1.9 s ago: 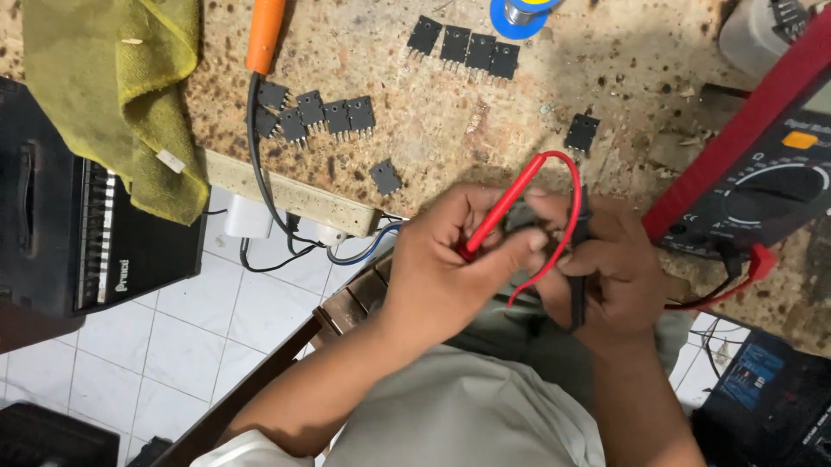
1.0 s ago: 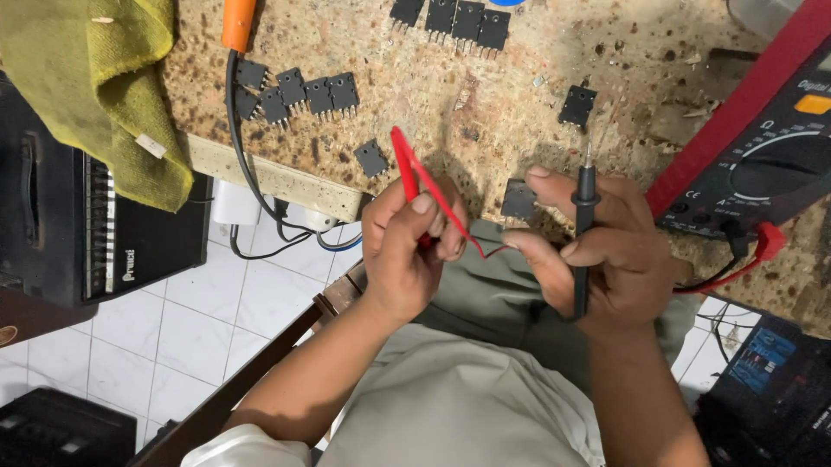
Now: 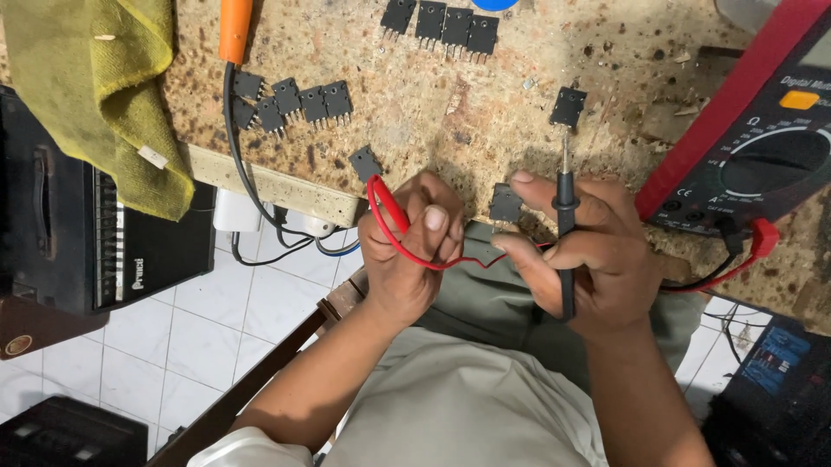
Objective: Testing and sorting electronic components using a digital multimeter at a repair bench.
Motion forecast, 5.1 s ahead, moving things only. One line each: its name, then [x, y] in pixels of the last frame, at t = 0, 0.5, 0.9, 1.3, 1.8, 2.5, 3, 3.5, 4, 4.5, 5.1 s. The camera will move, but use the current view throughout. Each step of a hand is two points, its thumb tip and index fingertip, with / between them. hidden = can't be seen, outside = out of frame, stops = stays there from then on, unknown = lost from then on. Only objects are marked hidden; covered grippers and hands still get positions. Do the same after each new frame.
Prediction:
red multimeter probe: [392, 208] [410, 204] [420, 206] [424, 207] [436, 216] [350, 338] [391, 262] [392, 251] [390, 252] [387, 250] [470, 305]
black multimeter probe: [566, 241] [565, 244] [600, 226] [622, 222] [607, 226] [495, 219] [572, 252] [567, 250] [555, 244] [555, 242] [564, 277]
black power transistor: [505, 204] [505, 206] [528, 212] [546, 213] [535, 218] [462, 169] [470, 167] stops
left hand: [442, 213]/[428, 245] [474, 213]/[472, 215] [486, 219]/[436, 246] [500, 230]/[439, 250] [512, 233]/[450, 253] [382, 277]/[384, 268] [430, 234]/[430, 224] [426, 230]/[427, 233] [428, 229]/[429, 232] [419, 228]/[426, 232] [528, 282]/[503, 247]
right hand: [500, 240]/[567, 265] [501, 239]/[560, 268] [566, 208]/[599, 246] [592, 204]/[625, 223] [576, 209]/[611, 235] [475, 207]/[481, 225] [538, 241]/[539, 205] [518, 232]/[514, 228] [511, 228]/[502, 224] [512, 231]/[502, 222] [555, 266]/[543, 227]

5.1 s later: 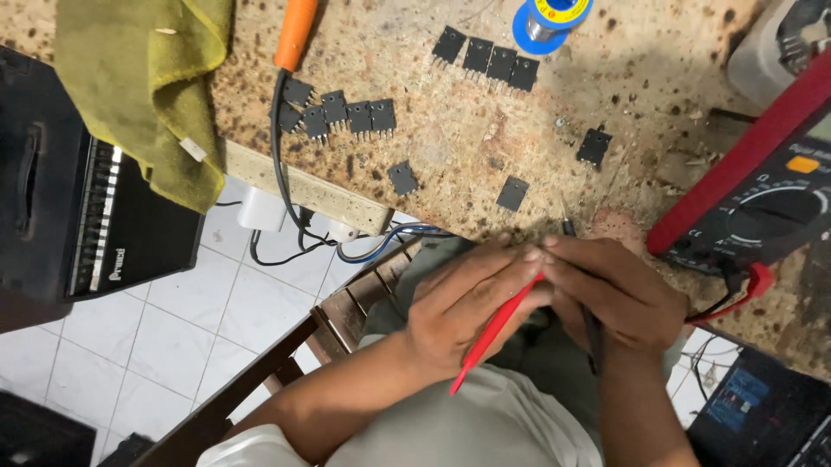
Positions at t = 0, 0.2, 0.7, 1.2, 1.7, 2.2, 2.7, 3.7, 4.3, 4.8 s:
red multimeter probe: [500, 318] [558, 300] [628, 261] [620, 272] [573, 305] [507, 330] [408, 315] [446, 247] stops
black multimeter probe: [584, 298] [605, 292] [626, 273] [625, 305] [613, 302] [609, 306] [561, 194] [619, 271] [608, 268] [612, 269]
left hand: [554, 300]/[539, 265] [520, 242]/[519, 202] [492, 368]/[513, 366] [398, 216]/[390, 217] [411, 262]/[412, 269] [516, 342]/[538, 307] [414, 323]/[442, 296] [468, 241]/[467, 244] stops
right hand: [576, 288]/[567, 251] [578, 275]/[582, 248] [599, 276]/[601, 238] [596, 273]/[608, 243] [591, 286]/[599, 257] [573, 319]/[564, 272] [592, 194]/[568, 139] [567, 242]/[570, 247] [561, 240]/[559, 245] [568, 240]/[569, 249]

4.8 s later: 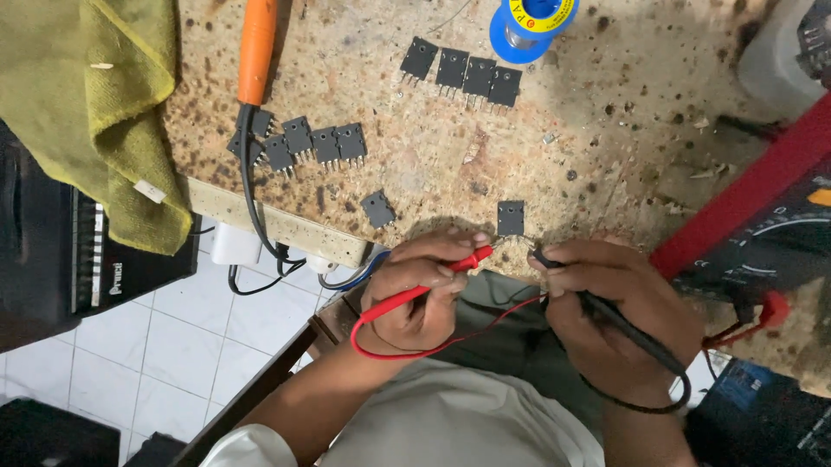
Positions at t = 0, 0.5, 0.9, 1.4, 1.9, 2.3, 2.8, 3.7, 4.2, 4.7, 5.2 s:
red multimeter probe: [422, 287] [431, 287] [411, 305] [436, 303] [446, 261] [446, 269] [446, 268] [446, 273] [444, 319] [355, 341] [389, 264]
black multimeter probe: [606, 310] [604, 311] [541, 301] [645, 285] [643, 268] [648, 267] [648, 266] [648, 265] [643, 299] [558, 293] [552, 309]
black power transistor: [510, 218] [510, 218] [510, 218] [532, 239] [529, 244] [532, 249] [531, 249] [531, 252] [540, 247] [501, 230] [502, 230]
left hand: [453, 278]/[452, 281] [458, 273]/[455, 274] [435, 298]/[425, 299] [491, 304]/[482, 267] [505, 266]/[502, 251] [509, 273]/[502, 259] [508, 271]/[502, 258] [508, 274]/[500, 260] [494, 307]/[493, 282] [367, 324]/[391, 296] [389, 243]/[362, 204]
right hand: [558, 276]/[559, 286] [552, 278]/[553, 280] [518, 252]/[537, 187] [548, 250]/[543, 206] [553, 251]/[528, 209] [556, 251]/[530, 212] [556, 249]/[526, 211] [555, 250]/[525, 215] [559, 249]/[540, 213] [516, 232]/[501, 209] [525, 222]/[523, 204]

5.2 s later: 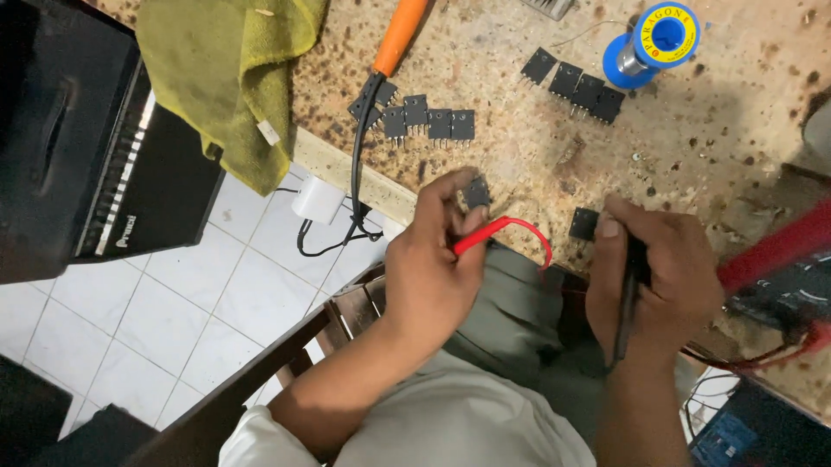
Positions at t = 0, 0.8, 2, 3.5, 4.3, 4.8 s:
red multimeter probe: [478, 237] [492, 262] [506, 225] [482, 254] [468, 276] [468, 276]
black multimeter probe: [628, 298] [670, 349] [618, 415] [617, 367] stops
black power transistor: [475, 192] [556, 276] [515, 269] [541, 284] stops
left hand: [481, 218]/[465, 178] [538, 273]/[549, 256] [519, 259]/[539, 275] [515, 261]/[508, 302] [504, 277]/[516, 329] [504, 278]/[524, 325]
right hand: [615, 217]/[614, 202] [587, 272]/[584, 251] [564, 352]/[546, 324] [551, 300]/[573, 258] [557, 306]/[574, 261] [558, 308]/[568, 267]

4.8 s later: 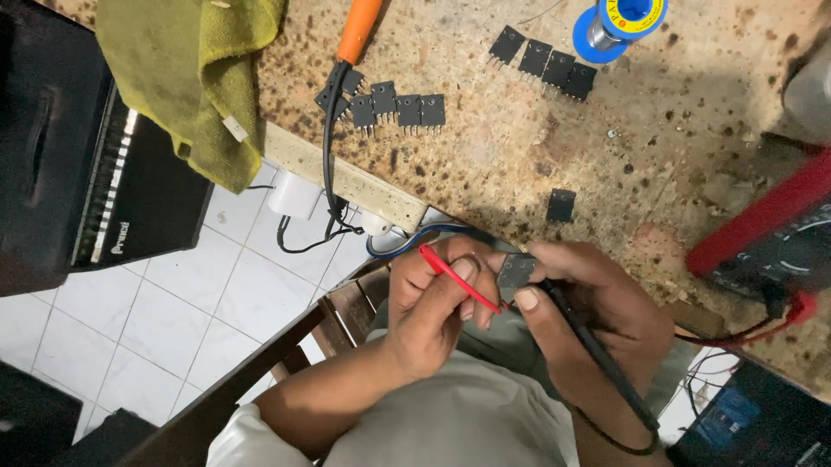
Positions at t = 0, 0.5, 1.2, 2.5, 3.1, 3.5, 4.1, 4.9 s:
red multimeter probe: [436, 262] [439, 272] [442, 270] [428, 242] [433, 238] [450, 258] [610, 263] [680, 239]
black multimeter probe: [596, 349] [586, 345] [581, 344] [605, 279] [603, 273] [610, 291] [642, 288] [664, 291]
black power transistor: [515, 272] [510, 267] [507, 266] [511, 177] [511, 177] [511, 177] hidden hidden
left hand: [471, 262]/[495, 309] [462, 266]/[488, 307] [465, 263]/[486, 303] [454, 220]/[468, 218] [459, 217]/[474, 215] [486, 239]/[494, 237] [520, 210]/[543, 187] [342, 194]/[346, 181]
right hand: [531, 290]/[541, 248] [523, 284]/[538, 243] [521, 287]/[533, 244] [538, 234]/[538, 227] [533, 225]/[524, 229] [547, 252]/[542, 234] [598, 244]/[612, 230] [641, 247]/[645, 243]

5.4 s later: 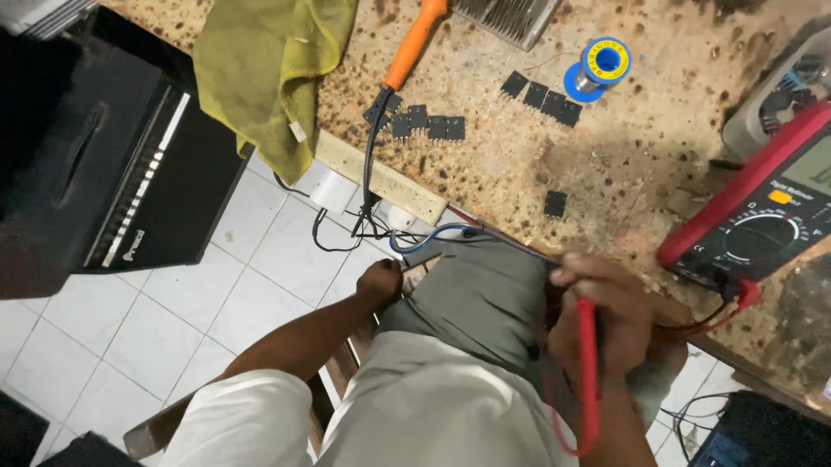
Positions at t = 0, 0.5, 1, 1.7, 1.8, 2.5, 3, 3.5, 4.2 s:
red multimeter probe: [587, 357] [453, 302] [450, 293] stops
black multimeter probe: [569, 305] [477, 336] [476, 314] stops
left hand: [396, 264]/[398, 274] [391, 261]/[393, 272] [389, 249]/[391, 259] [398, 269]/[377, 270] [407, 281]/[393, 278] [415, 255]/[398, 265] [387, 253]/[387, 261] [450, 299]/[443, 297] [520, 110]/[527, 66]
right hand: [573, 289]/[573, 287] [478, 322]/[462, 304] [500, 300]/[489, 284] [596, 193]/[606, 165] [596, 181]/[605, 151] [596, 125]/[598, 106] [593, 116]/[591, 107] [617, 116]/[611, 101] [604, 118]/[595, 105]

